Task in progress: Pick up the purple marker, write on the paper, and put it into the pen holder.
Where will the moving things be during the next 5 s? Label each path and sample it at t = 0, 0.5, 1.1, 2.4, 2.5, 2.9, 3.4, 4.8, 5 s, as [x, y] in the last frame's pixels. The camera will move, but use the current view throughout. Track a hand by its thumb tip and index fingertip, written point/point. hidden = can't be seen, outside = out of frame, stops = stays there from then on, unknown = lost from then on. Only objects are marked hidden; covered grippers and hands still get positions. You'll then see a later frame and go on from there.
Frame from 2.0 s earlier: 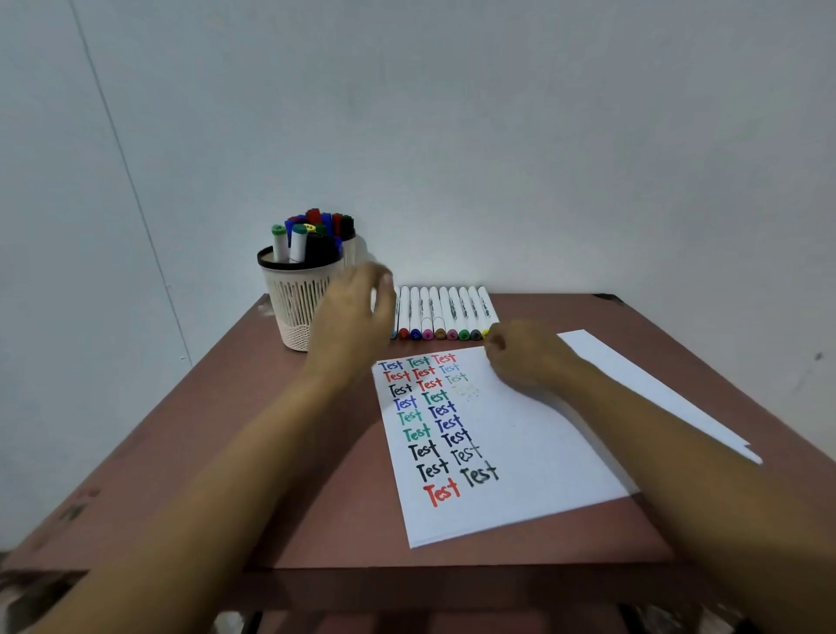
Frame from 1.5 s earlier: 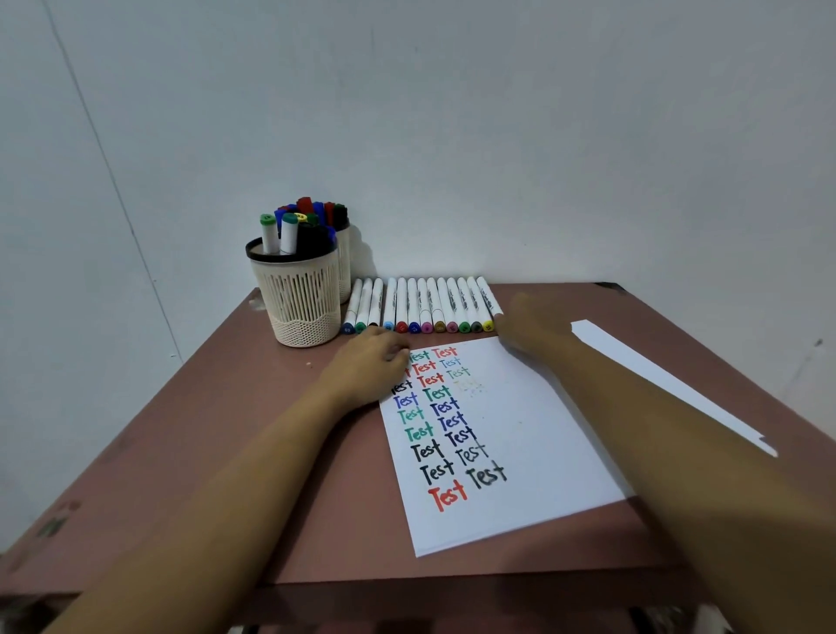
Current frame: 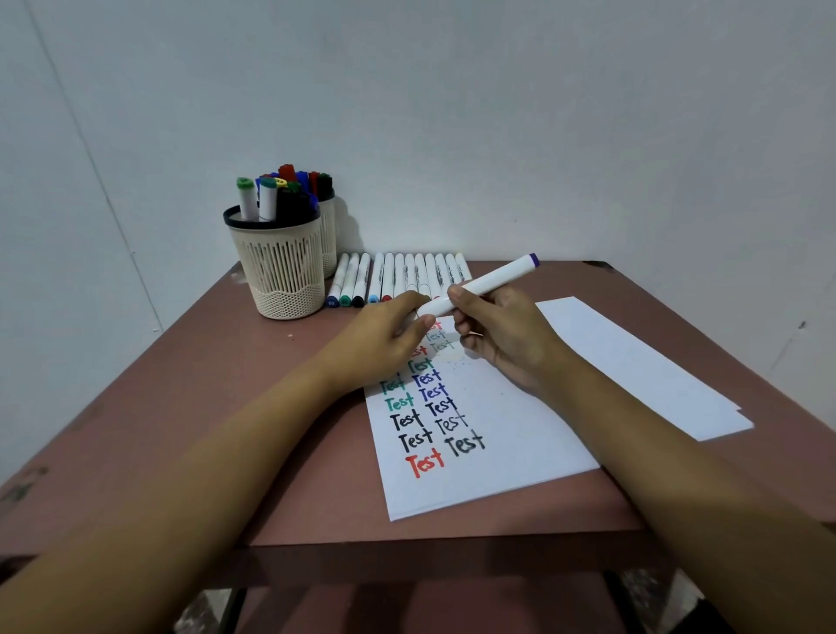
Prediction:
white marker with purple ends: [478, 286] [479, 279] [509, 287] [504, 289] [499, 290] [500, 287] [499, 286] [540, 279] [527, 284]
white marker cap with purple end: hidden [405, 311] [373, 294] [377, 308] [377, 307] [378, 309] [378, 309] [412, 311] [418, 314]
left hand: [435, 315]/[436, 305] [435, 300]/[428, 292] [374, 295]/[381, 274] [392, 306]/[384, 296] [392, 307]/[384, 297] [392, 306]/[386, 298] [392, 307]/[386, 299] [424, 311]/[423, 292] [427, 314]/[427, 295]
right hand: [448, 289]/[447, 300] [463, 272]/[461, 281] [453, 322]/[472, 323] [456, 326]/[471, 328] [452, 329]/[469, 331] [456, 328]/[472, 329] [456, 327]/[472, 329] [478, 287]/[480, 295] [466, 292]/[467, 296]

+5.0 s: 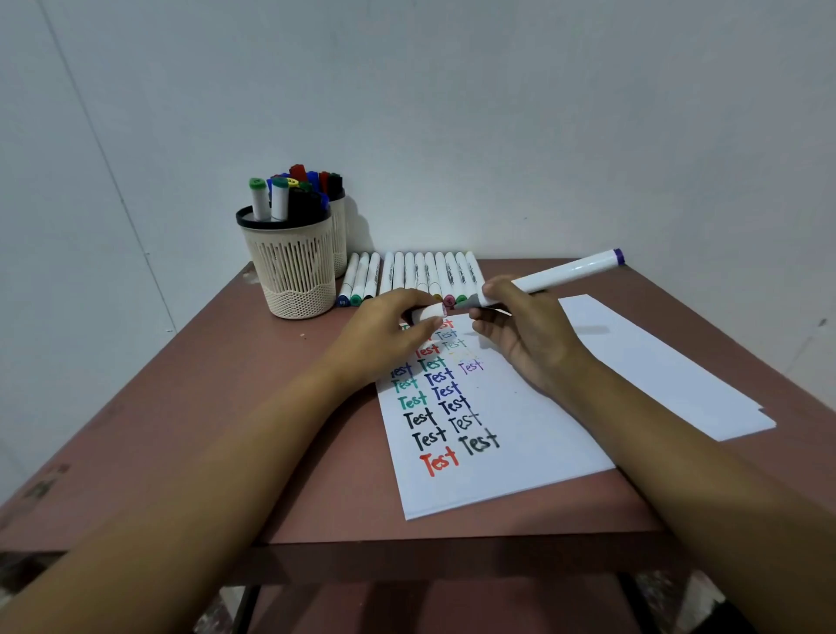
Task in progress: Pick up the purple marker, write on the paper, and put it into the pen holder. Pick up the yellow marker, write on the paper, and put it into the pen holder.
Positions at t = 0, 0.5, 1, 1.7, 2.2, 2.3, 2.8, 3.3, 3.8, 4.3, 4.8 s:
white marker with purple ends: [541, 281] [508, 289] [501, 278] [334, 185] [264, 144] [270, 164] [275, 173] [280, 183] stops
white marker with yellow ends: [475, 272] [475, 272] [475, 272] [475, 272] [475, 272] [475, 272] [475, 272] [475, 272] [476, 270] [494, 244] [490, 290]
white marker cap with purple end: [430, 312] [436, 312] [430, 290] hidden hidden hidden hidden hidden hidden hidden hidden
left hand: [439, 313]/[439, 294] [451, 314]/[447, 302] [448, 295]/[448, 295] [306, 135]/[289, 100] [253, 92]/[246, 71] [267, 128]/[266, 108] [287, 149]/[279, 138] [418, 314]/[418, 301] [423, 325]/[418, 308] [411, 303]/[404, 276] [440, 316]/[439, 302]
right hand: [479, 290]/[480, 294] [454, 297]/[449, 305] [465, 274]/[462, 284] [470, 328]/[469, 315] [470, 326]/[468, 312] [470, 326]/[468, 312] [469, 326]/[467, 313] [475, 325]/[472, 327] [490, 289]/[495, 296] [538, 258]/[531, 251] [519, 268]/[521, 270]

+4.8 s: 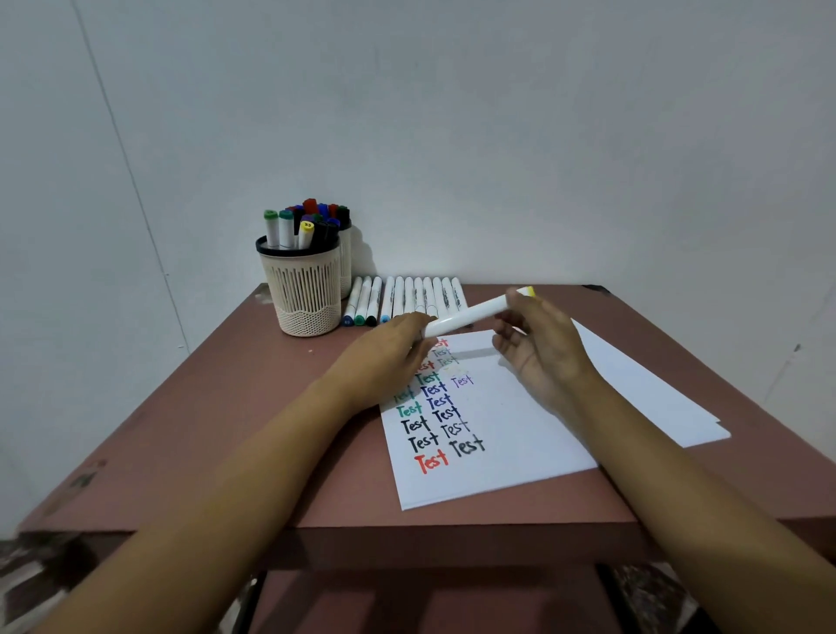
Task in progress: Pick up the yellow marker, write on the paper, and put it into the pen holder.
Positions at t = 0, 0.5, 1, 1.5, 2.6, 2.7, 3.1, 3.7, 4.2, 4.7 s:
white marker with yellow ends: [478, 312] [498, 316] [526, 310] [520, 322] [528, 322] [519, 325] [513, 326] [512, 321] stops
white marker cap with yellow end: hidden [448, 334] [417, 334] [390, 333] stops
left hand: [435, 335]/[434, 323] [458, 339]/[455, 329] [427, 313]/[418, 318] [398, 329]/[393, 312] [403, 334]/[397, 324] stops
right hand: [504, 294]/[506, 296] [460, 316]/[458, 331] [497, 297]/[495, 311] [463, 350]/[481, 354] [478, 350]/[490, 351] [472, 356]/[484, 357] [468, 362]/[479, 362] [470, 358]/[483, 360] [476, 353]/[485, 355] [478, 352]/[486, 356]

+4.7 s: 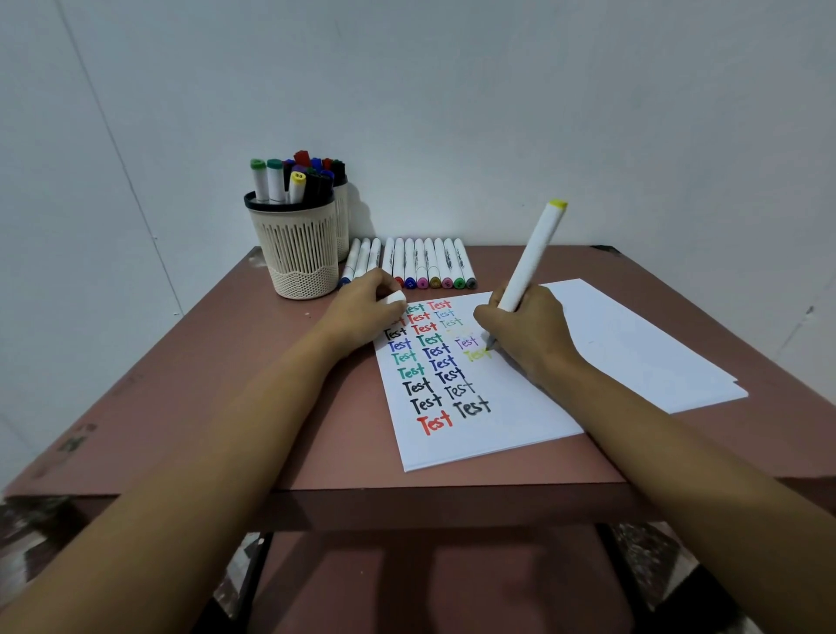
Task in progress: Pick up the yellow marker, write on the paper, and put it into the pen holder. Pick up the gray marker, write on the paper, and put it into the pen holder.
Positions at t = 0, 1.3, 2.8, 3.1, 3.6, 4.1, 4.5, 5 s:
white marker with yellow ends: [526, 269] [521, 274] [353, 182] [283, 96] [273, 159] [292, 173] stops
white marker cap with yellow end: [395, 298] [445, 294] hidden hidden hidden hidden hidden hidden
left hand: [404, 296]/[402, 286] [453, 295]/[453, 285] [336, 139]/[319, 113] [249, 33]/outside [272, 138]/[270, 118] [348, 195]/[348, 174] [422, 310]/[421, 290] [421, 308]/[420, 291]
right hand: [483, 313]/[492, 315] [467, 272]/[471, 285] [469, 319]/[472, 308] [469, 317]/[470, 305] [469, 317]/[470, 304] [469, 317]/[469, 303] [477, 299]/[484, 317] [481, 279]/[481, 280]

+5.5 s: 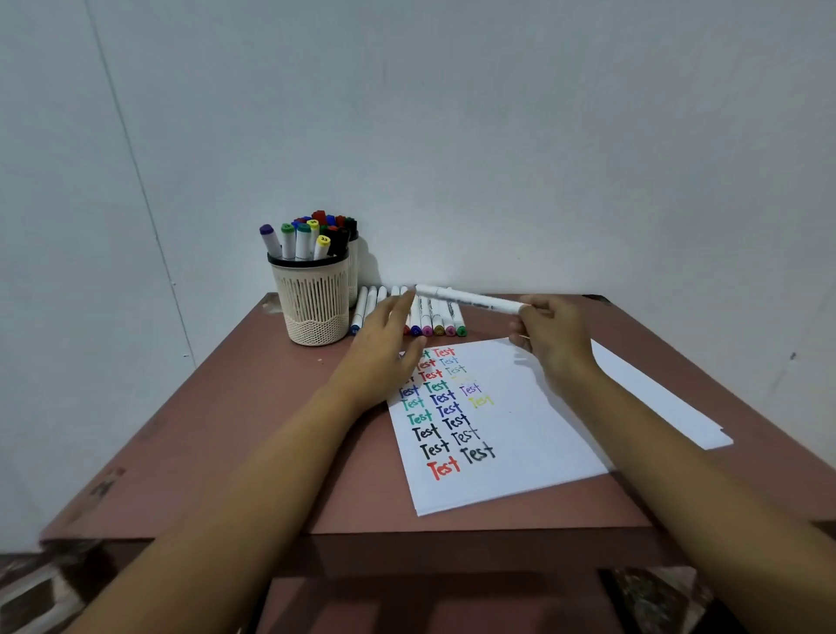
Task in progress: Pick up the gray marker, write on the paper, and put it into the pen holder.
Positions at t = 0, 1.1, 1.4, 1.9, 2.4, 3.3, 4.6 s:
white marker with gray ends: [473, 299] [503, 335] [542, 330] [548, 337] [534, 345] [534, 340] [544, 337]
white marker cap with gray end: hidden [455, 350] [430, 341] [395, 329] [399, 345] stops
left hand: [423, 333]/[412, 282] [467, 354]/[464, 331] [443, 330]/[432, 328] [400, 333]/[405, 315] [411, 343]/[407, 324] stops
right hand: [527, 312]/[517, 303] [478, 332]/[471, 342] [514, 324]/[518, 329] [476, 350]/[509, 368] [480, 375]/[495, 379] [487, 372]/[501, 377] [499, 370]/[504, 373]

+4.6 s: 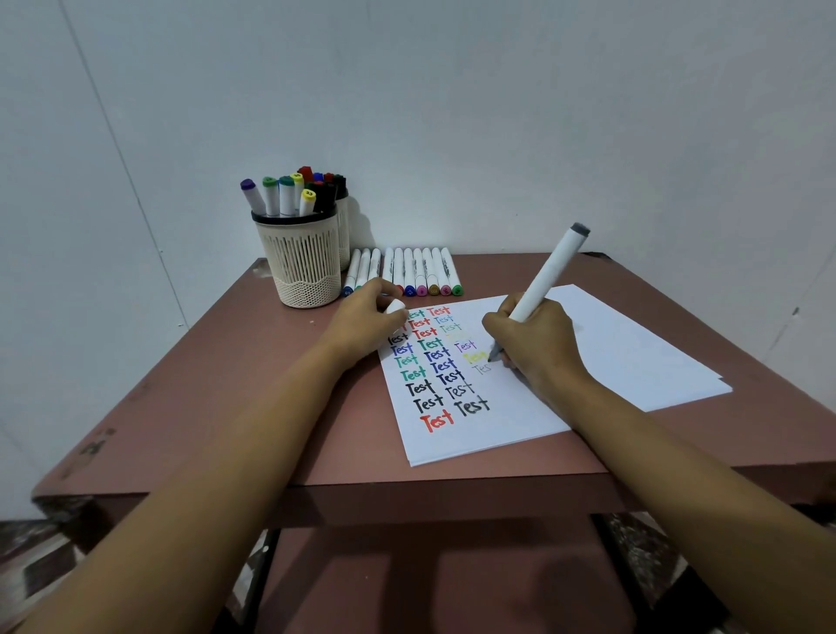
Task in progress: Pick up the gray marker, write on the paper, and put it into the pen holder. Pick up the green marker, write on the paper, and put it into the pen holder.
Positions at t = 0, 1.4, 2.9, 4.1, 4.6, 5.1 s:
white marker with gray ends: [539, 289] [549, 287] [458, 262] hidden hidden hidden
white marker cap with gray end: [395, 307] [445, 318] [399, 259] hidden hidden hidden
left hand: [406, 304]/[402, 289] [459, 326]/[456, 313] [420, 264]/[414, 263] [279, 159]/[274, 193] [404, 260]/[403, 256] [405, 306]/[404, 299]
right hand: [495, 325]/[499, 327] [490, 297]/[497, 300] [533, 254]/[503, 280] [475, 323]/[466, 322] [472, 325]/[468, 321] [474, 275]/[477, 291]

